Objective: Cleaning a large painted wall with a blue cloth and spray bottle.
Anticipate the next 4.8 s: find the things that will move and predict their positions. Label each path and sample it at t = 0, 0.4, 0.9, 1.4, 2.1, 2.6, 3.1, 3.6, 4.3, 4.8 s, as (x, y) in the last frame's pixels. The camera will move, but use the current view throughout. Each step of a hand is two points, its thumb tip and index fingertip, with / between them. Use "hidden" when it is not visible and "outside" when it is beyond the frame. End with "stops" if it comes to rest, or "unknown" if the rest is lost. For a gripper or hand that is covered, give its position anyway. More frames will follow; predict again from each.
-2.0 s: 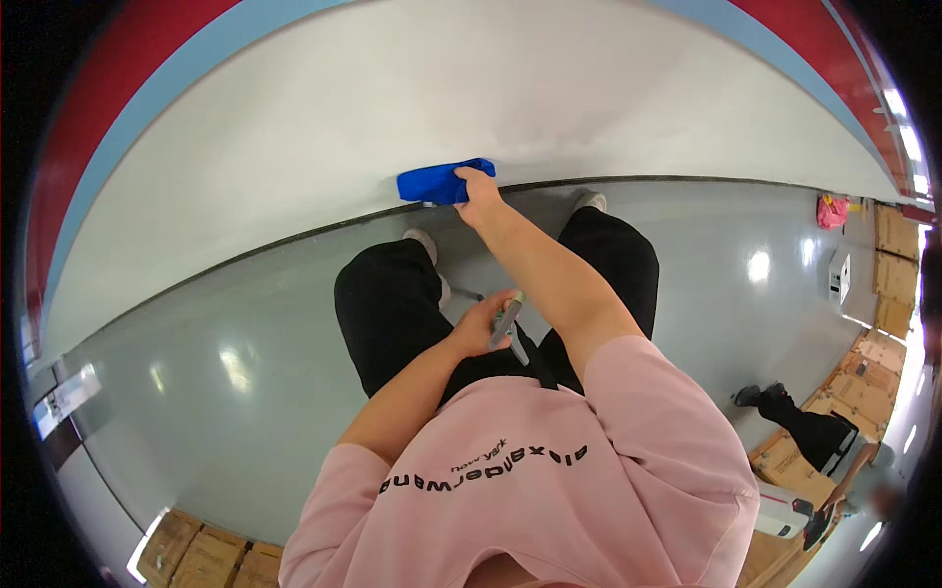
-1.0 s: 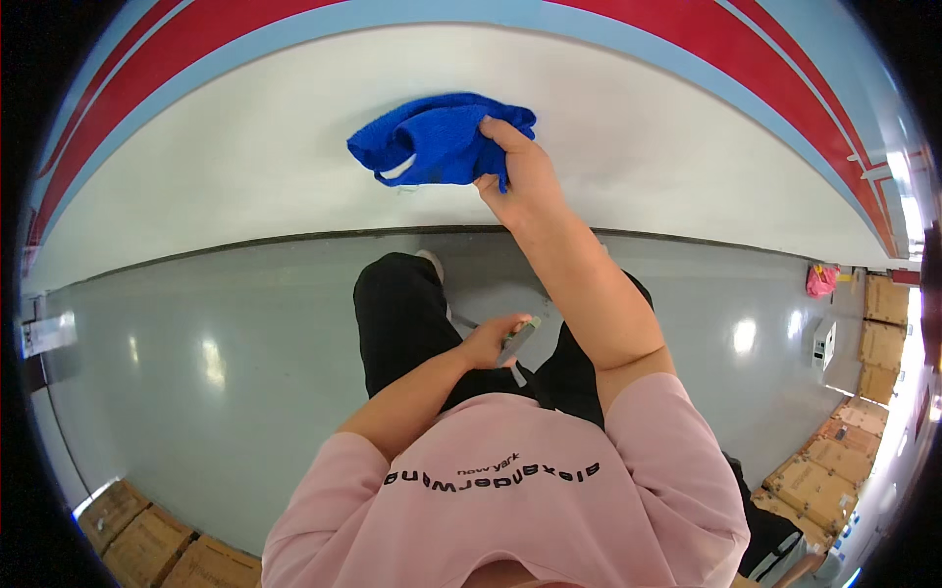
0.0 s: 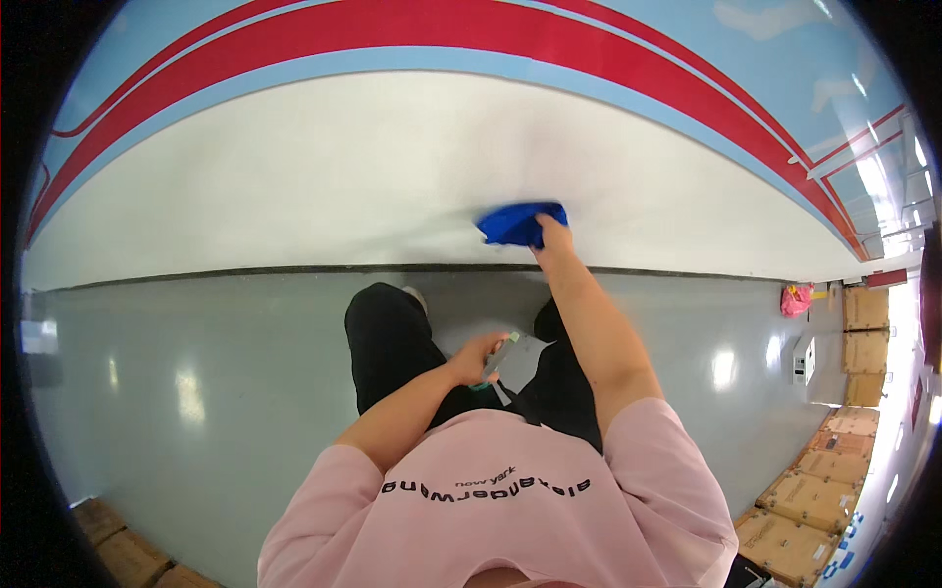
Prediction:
blue cleaning cloth: (520, 223) (634, 155) (484, 145) (716, 208) (465, 113) (461, 210) (441, 147) (565, 244) (520, 294) (546, 237)
green spray bottle with gray trigger head: (493, 363) (497, 366) (485, 366) (492, 366) (507, 363) (524, 361) (560, 383) (593, 391) (559, 397) (561, 397)
left hand: (492, 375)/(504, 337) (494, 380)/(509, 340) (488, 380)/(500, 343) (490, 381)/(503, 343) (501, 386)/(516, 344) (516, 387)/(528, 342) (556, 402)/(568, 366) (587, 407)/(599, 375) (556, 410)/(565, 381) (555, 412)/(567, 384)
right hand: (534, 209)/(538, 206) (669, 141)/(664, 137) (515, 123)/(509, 120) (733, 201)/(730, 195) (454, 152)/(427, 138) (444, 231)/(455, 214) (438, 181)/(412, 164) (568, 264)/(557, 257) (523, 306)/(519, 302) (553, 257)/(532, 252)

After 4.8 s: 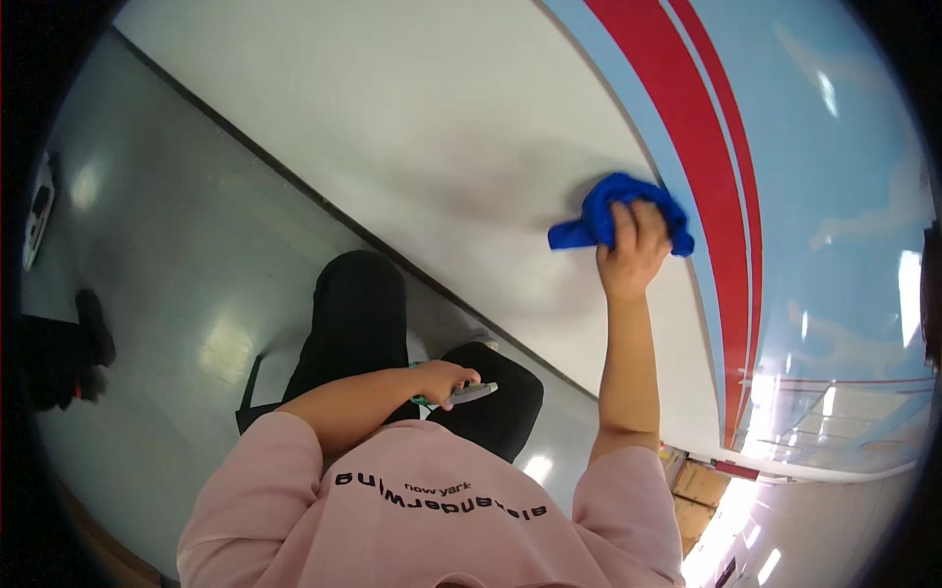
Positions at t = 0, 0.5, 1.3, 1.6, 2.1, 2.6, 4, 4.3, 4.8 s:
blue cleaning cloth: (621, 207) (614, 304) (546, 241) (532, 363) (540, 351) (635, 286) (804, 327) (807, 263) (814, 360)
green spray bottle with gray trigger head: (458, 394) (477, 397) (461, 388) (447, 383) (447, 385) (438, 386) (446, 386) stops
left hand: (442, 407)/(472, 384) (459, 407)/(488, 380) (449, 400)/(478, 372) (440, 395)/(467, 362) (434, 397)/(463, 368) (432, 396)/(460, 369) (437, 397)/(464, 370) (438, 393)/(464, 362) (441, 396)/(471, 366)
right hand: (604, 232)/(603, 209) (609, 315)/(605, 302) (535, 244)/(537, 238) (545, 364)/(542, 361) (557, 352)/(567, 348) (616, 282)/(636, 272) (817, 327)/(836, 340) (789, 257)/(809, 244) (814, 359)/(831, 364)

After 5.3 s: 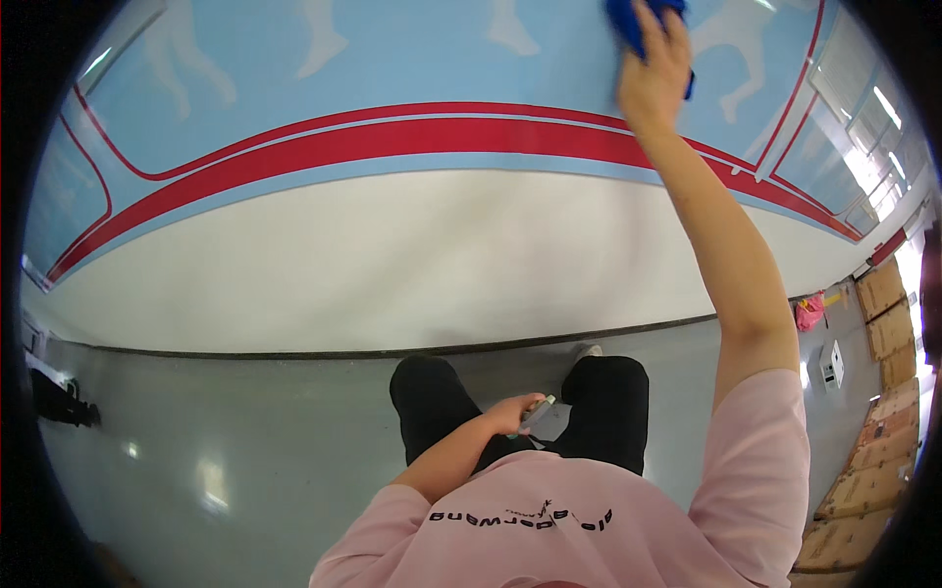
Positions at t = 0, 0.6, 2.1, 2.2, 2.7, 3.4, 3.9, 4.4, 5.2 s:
blue cleaning cloth: (645, 24) (339, 103) (698, 224) (670, 245) (712, 219) (547, 303) (618, 294) (603, 288) (573, 274)
green spray bottle with gray trigger head: (533, 417) (527, 414) (481, 424) (483, 423) (483, 427) (491, 427) (505, 430) stops
left hand: (524, 431)/(540, 398) (525, 432)/(539, 396) (474, 437)/(491, 407) (477, 437)/(492, 408) (480, 438)/(491, 410) (487, 439)/(498, 408) (501, 442)/(513, 411) stops
right hand: (629, 44)/(631, 4) (336, 148)/(308, 150) (699, 217)/(716, 226) (670, 240)/(686, 249) (715, 215)/(733, 215) (554, 296)/(566, 298) (625, 287)/(630, 291) (612, 283)/(626, 289) (593, 273)/(602, 273)

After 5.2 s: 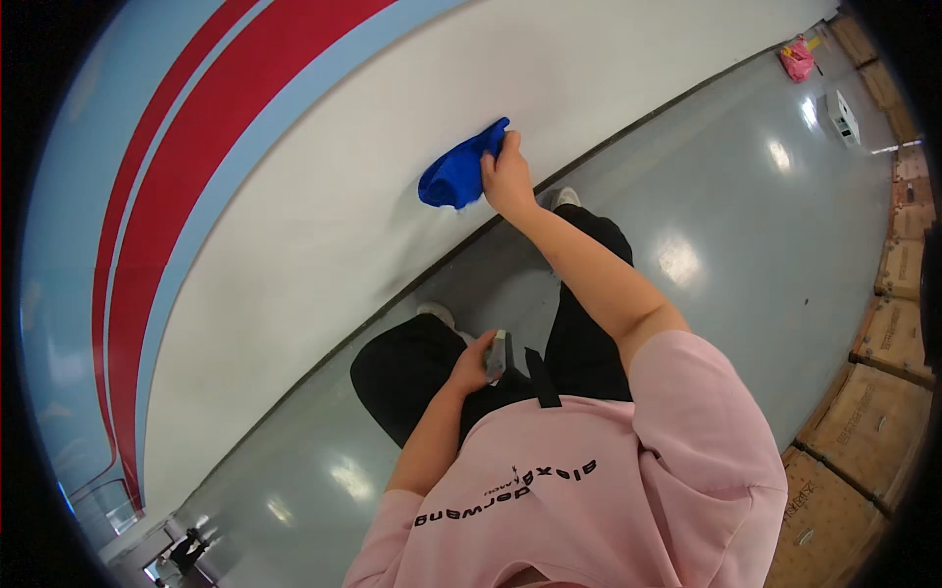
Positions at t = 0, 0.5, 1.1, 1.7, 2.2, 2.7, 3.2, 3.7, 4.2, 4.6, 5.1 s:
blue cleaning cloth: (461, 169) (488, 166) (470, 177) (489, 242) (470, 243) (266, 237) (332, 172) (491, 84) (307, 268) (523, 70) (445, 133)
green spray bottle with gray trigger head: (496, 360) (497, 359) (501, 358) (500, 356) (502, 352) (508, 350) stops
left hand: (496, 369)/(494, 329) (497, 371)/(495, 330) (499, 371)/(495, 330) (498, 370)/(495, 328) (501, 368)/(498, 326) (506, 366)/(510, 327) stops
right hand: (484, 153)/(499, 141) (500, 156)/(512, 136) (477, 188)/(479, 163) (496, 220)/(496, 208) (472, 226)/(477, 204) (288, 239)/(245, 267) (343, 187)/(298, 228) (506, 113)/(457, 118) (326, 277)/(298, 291) (535, 96)/(498, 95) (457, 162)/(414, 170)

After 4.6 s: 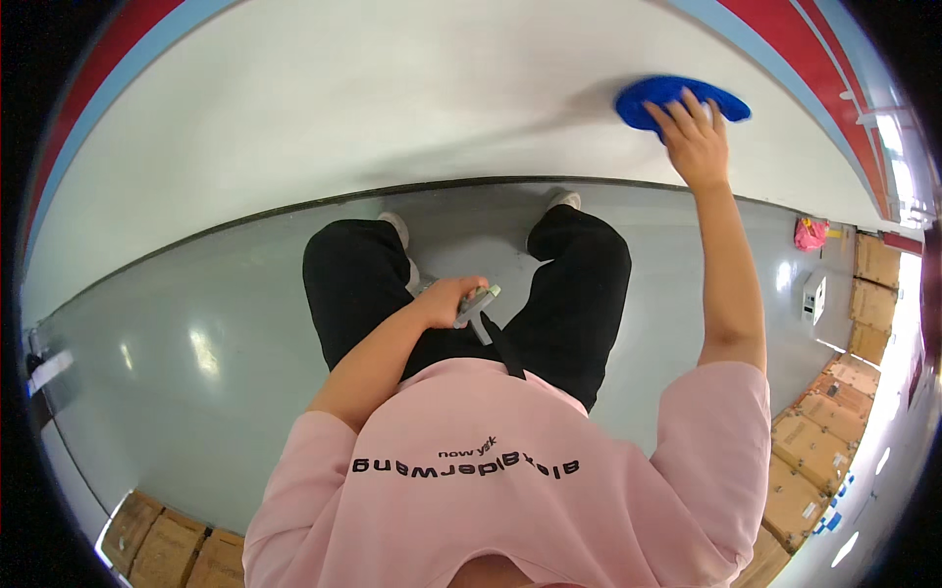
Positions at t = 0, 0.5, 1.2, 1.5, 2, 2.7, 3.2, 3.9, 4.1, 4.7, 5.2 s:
blue cleaning cloth: (674, 100) (581, 88) (660, 118) (576, 97) (519, 50) (537, 97) (405, 116) (394, 89) (441, 147) (551, 219) (481, 274)
green spray bottle with gray trigger head: (473, 307) (472, 307) (467, 302) (472, 307) (469, 306) (472, 302) (475, 305) (475, 309) (473, 309) (465, 301) (444, 298)
left hand: (462, 322)/(483, 286) (460, 322)/(483, 289) (455, 319)/(477, 282) (457, 321)/(482, 286) (455, 319)/(477, 286) (460, 317)/(483, 284) (464, 319)/(485, 288) (467, 322)/(487, 292) (467, 326)/(488, 290) (453, 319)/(474, 280) (449, 299)/(446, 256)
right hand: (663, 122)/(643, 98) (567, 115)/(530, 93) (650, 139)/(624, 114) (567, 125)/(530, 101) (555, 48)/(502, 15) (540, 118)/(508, 101) (412, 130)/(373, 125) (397, 109)/(349, 99) (457, 159)/(432, 147) (563, 237)/(561, 216) (494, 270)/(487, 252)

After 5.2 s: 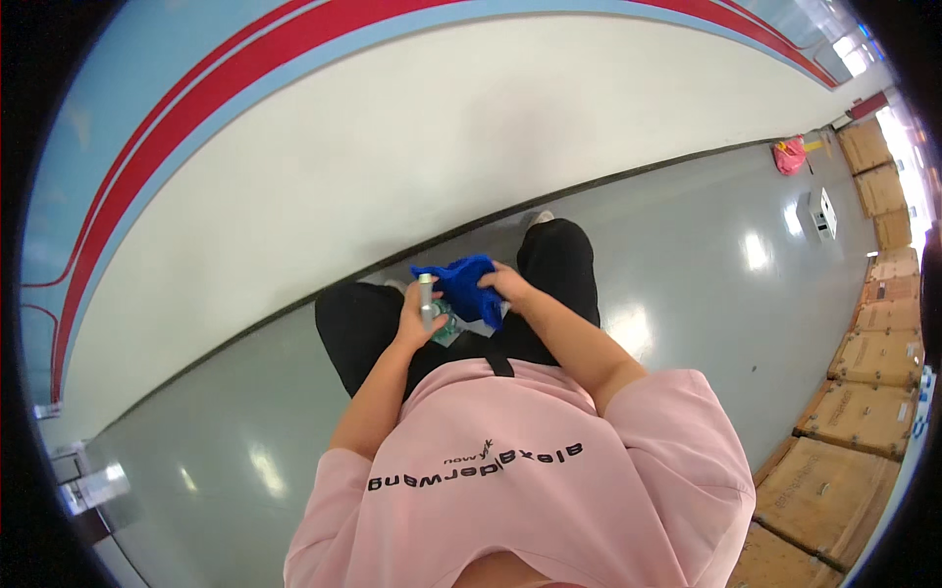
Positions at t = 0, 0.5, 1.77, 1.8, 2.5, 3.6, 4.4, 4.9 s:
blue cleaning cloth: (464, 288) (471, 285) (431, 72) (419, 80) (456, 105) (468, 278) (457, 288) (455, 288)
right hand: (474, 281)/(465, 270) (469, 275)/(471, 264) (404, 105)/(409, 72) (387, 126)/(381, 92) (435, 112)/(437, 109) (474, 250)/(461, 252) (479, 264)/(490, 257) (470, 299)/(471, 287)

